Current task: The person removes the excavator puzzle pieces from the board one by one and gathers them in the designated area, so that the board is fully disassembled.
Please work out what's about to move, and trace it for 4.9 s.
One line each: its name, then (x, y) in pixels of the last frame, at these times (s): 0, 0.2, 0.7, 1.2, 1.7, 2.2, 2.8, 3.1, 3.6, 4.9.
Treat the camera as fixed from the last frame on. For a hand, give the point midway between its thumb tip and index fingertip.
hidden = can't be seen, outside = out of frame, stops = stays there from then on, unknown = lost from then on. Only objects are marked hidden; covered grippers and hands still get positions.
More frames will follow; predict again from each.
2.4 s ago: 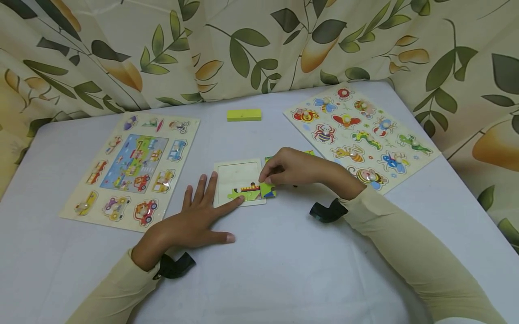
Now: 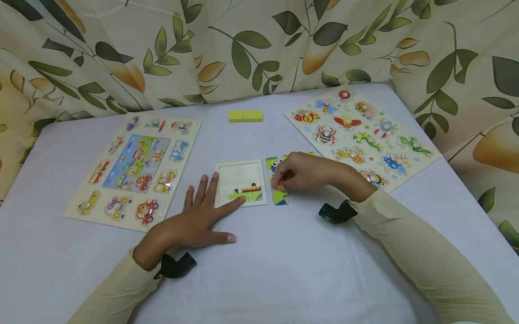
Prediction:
right hand: (288, 188) (288, 185) (281, 178) (274, 171) (261, 174) (251, 184) (249, 188) (248, 188) (248, 188) (253, 181)

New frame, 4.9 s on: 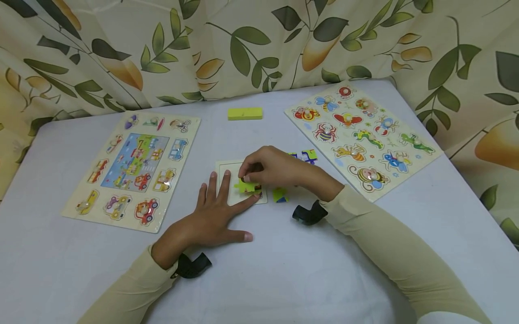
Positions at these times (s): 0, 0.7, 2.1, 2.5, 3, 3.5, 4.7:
green puzzle piece with small dark wheel: (246, 186) (264, 183) (298, 194) stops
right hand: (253, 180) (272, 177) (305, 188) (306, 189) (307, 188) (302, 183) (271, 177)

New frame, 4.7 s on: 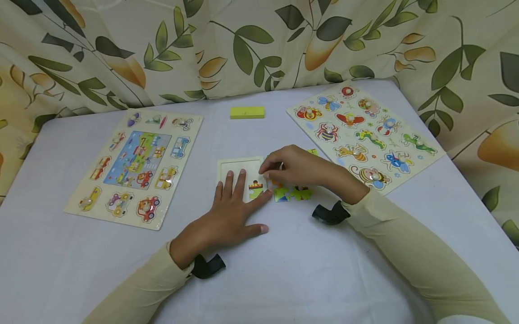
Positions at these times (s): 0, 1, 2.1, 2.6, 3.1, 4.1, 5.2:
green puzzle piece with red excavator track: (255, 189) (255, 189) (256, 190) (256, 190) (262, 182) (302, 188) hidden
right hand: (273, 176) (261, 183) (261, 182) (262, 186) (269, 177) (309, 179) unknown

